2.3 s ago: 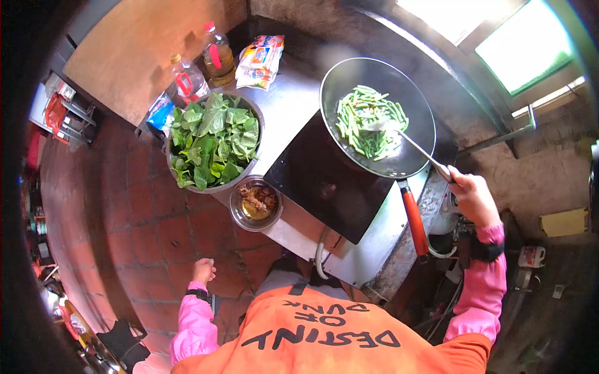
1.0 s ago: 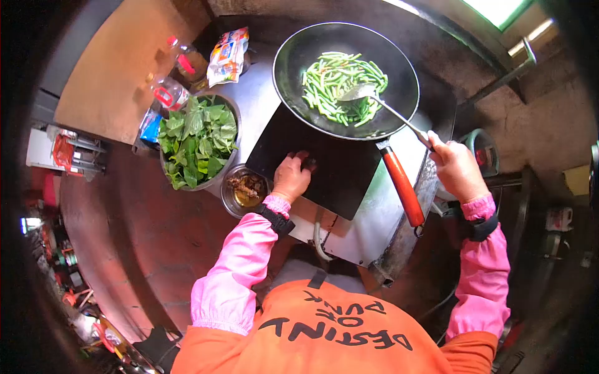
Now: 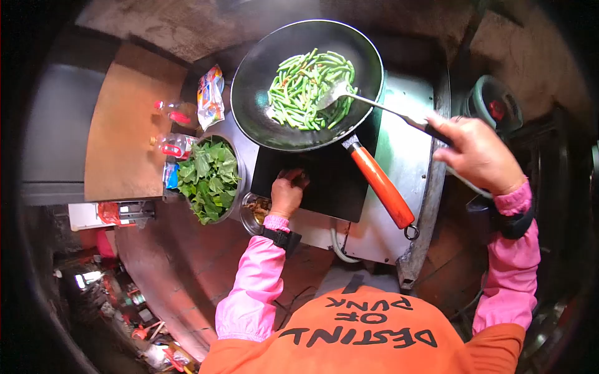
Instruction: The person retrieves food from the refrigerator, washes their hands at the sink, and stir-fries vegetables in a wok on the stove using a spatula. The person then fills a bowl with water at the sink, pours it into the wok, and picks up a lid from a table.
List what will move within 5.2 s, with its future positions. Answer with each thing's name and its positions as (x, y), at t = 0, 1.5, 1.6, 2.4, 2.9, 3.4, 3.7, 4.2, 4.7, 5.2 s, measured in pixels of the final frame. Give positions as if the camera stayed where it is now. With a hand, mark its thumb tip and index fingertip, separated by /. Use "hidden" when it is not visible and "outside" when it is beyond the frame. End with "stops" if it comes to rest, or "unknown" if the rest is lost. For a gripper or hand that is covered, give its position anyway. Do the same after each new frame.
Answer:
metal spatula with wooden handle: (386, 108) (419, 122) stops
round stove knob: (299, 178) (313, 181) (315, 180) (313, 179) (312, 179) (308, 181) (300, 180) (301, 180) (299, 181) (290, 178)
left hand: (307, 181)/(301, 171) (303, 185)/(301, 171) (305, 185)/(304, 171) (302, 186)/(303, 172) (303, 186)/(305, 172) (303, 187)/(303, 172) (291, 185)/(289, 174) (294, 183)/(294, 175) stops
right hand: (442, 151)/(433, 124) (393, 283)/(396, 278) (392, 282)/(394, 276) (397, 279)/(397, 270) (395, 279)/(397, 272) (400, 281)/(397, 281) (398, 282)/(398, 274) (400, 278)/(400, 272) (399, 278)/(400, 270) (420, 273)/(422, 265)

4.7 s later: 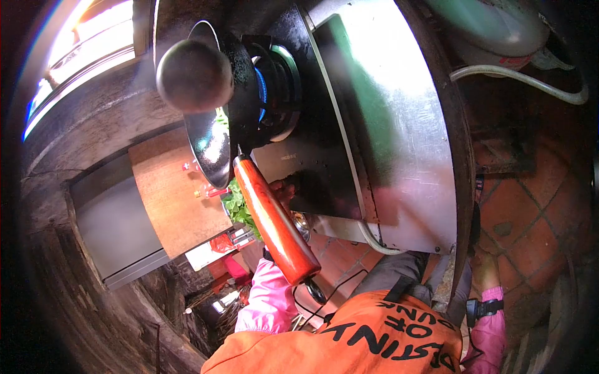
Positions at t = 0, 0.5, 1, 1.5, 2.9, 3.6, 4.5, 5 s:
metal spatula with wooden handle: (195, 77) (195, 77) (195, 77) (256, 63) (172, 78) (177, 54) (152, 119) (170, 106)
round stove knob: (295, 184) (274, 190) (288, 186) stops
left hand: (286, 190)/(280, 184) (277, 195)/(270, 186) (258, 229)/(259, 228) (268, 258)/(269, 257) (311, 267)/(314, 268) (329, 276)/(331, 277) (327, 273)/(330, 274) (323, 266)/(325, 267)
right hand: (474, 259)/(475, 246) (498, 253)/(502, 238) unknown

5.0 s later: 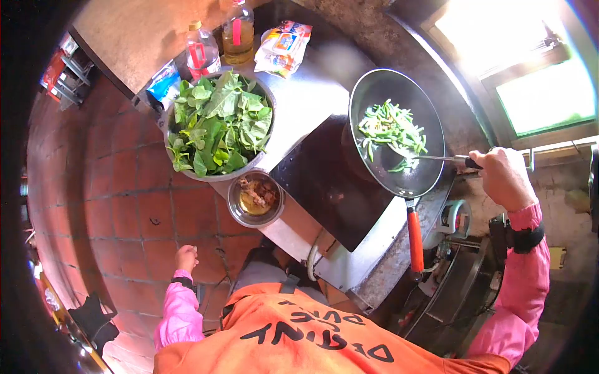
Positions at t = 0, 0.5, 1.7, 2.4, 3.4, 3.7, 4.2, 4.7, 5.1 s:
metal spatula with wooden handle: (442, 159) (452, 178) (434, 119) (433, 115) (438, 177) (431, 180) (426, 185) (432, 197) (422, 195)
left hand: (195, 247)/(195, 249) (195, 243)/(195, 244) (193, 249)/(194, 251) (196, 243)/(197, 243) (197, 236)/(198, 238) (200, 234)/(200, 236) (199, 233)/(199, 234) (197, 231)/(197, 234) (203, 227)/(202, 230)
right hand: (487, 167)/(476, 157) (498, 198)/(490, 183) (474, 149)/(474, 138) (483, 152)/(477, 134) (477, 234)/(473, 212) (467, 238)/(461, 213) (460, 245)/(456, 221) (457, 257)/(456, 235) (440, 252)/(442, 235)

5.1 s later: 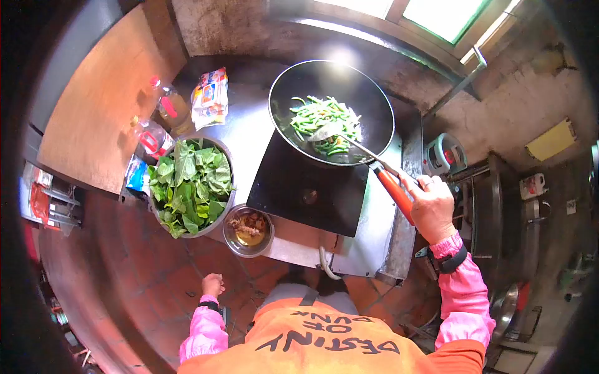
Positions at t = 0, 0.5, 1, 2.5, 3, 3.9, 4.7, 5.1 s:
metal spatula with wooden handle: (367, 151) (368, 157) (377, 169) stops
large steel basin: (505, 311) (505, 311) (505, 311) (503, 316) (501, 321) (477, 333) (507, 335) (514, 322)
small empty steel bowl: hidden hidden hidden (522, 295) (522, 295) (522, 294) (516, 297) (494, 293)
left hand: (221, 275)/(221, 278) (222, 281)/(224, 282) (273, 300)/(277, 299) (508, 302)/(503, 298) (498, 318)/(497, 316) (519, 288)/(513, 290) (503, 298)/(505, 293) (481, 293)/(481, 285)
right hand: (417, 194)/(406, 177) (405, 205)/(395, 185) (426, 318)/(430, 310) (434, 372)/(435, 370) outside outside (508, 352)/(508, 348) (523, 319)/(525, 312)

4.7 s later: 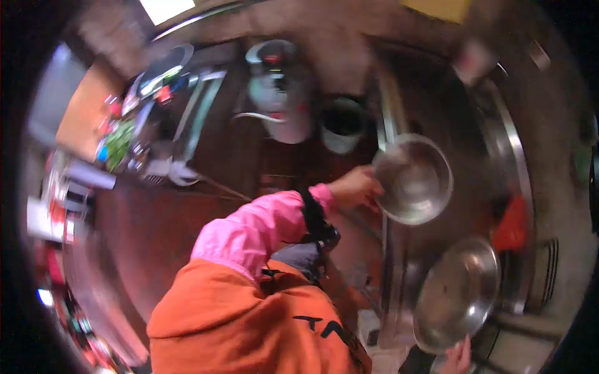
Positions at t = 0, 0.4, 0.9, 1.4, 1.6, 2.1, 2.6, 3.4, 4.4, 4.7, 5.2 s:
large steel basin: (457, 295) (435, 252) hidden hidden hidden hidden hidden hidden hidden hidden hidden
small empty steel bowl: (412, 179) (325, 169) (299, 90) (395, 35) (426, 54) (453, 73) (456, 77) (448, 85) (452, 67) (448, 53) (440, 75)
faucet handle: hidden hidden hidden (487, 118) (487, 118) (486, 109) (486, 109) (485, 94) stops
left hand: (382, 190)/(391, 181) (307, 176)/(319, 167) (289, 107)/(297, 105) (372, 49)/(376, 35) (404, 64)/(410, 51) (440, 75)/(439, 77) (444, 80)/(443, 84) (429, 88)/(430, 89) (438, 72)/(440, 60) (432, 57)/(441, 49) (431, 85)/(432, 79)
right hand: (459, 340)/(465, 328) (462, 241)/(467, 222) (443, 128)/(443, 117) (480, 113)/(483, 105) (486, 102)/(493, 96) (488, 104)/(491, 101) (490, 111)/(492, 109) (438, 85)/(435, 85) (483, 103)/(481, 106) (485, 103)/(485, 106) (487, 104)/(491, 108)

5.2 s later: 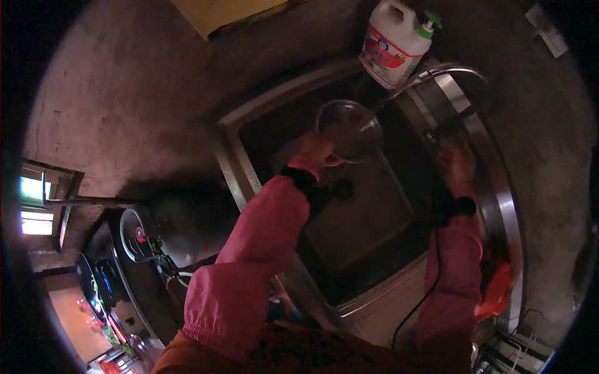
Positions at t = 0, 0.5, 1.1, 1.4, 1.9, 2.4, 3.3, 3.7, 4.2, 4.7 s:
small empty steel bowl: (348, 131) (346, 129) (352, 134) (323, 160) (143, 258) (84, 314) (66, 277) (69, 289) (69, 274) (215, 293)
left hand: (339, 150)/(338, 128) (341, 136)/(341, 137) (338, 139)/(338, 129) (300, 178)/(306, 167) (186, 336)/(192, 319) outside outside outside outside (176, 370)/(177, 368)
right hand: (450, 141)/(455, 134) (445, 153)/(448, 138) (437, 145)/(437, 140) (355, 174)/(359, 156) (140, 257)/(131, 239) (75, 312)/(73, 307) (59, 277)/(57, 271) (62, 288)/(59, 283) (59, 275)/(56, 265) (234, 321)/(230, 296)

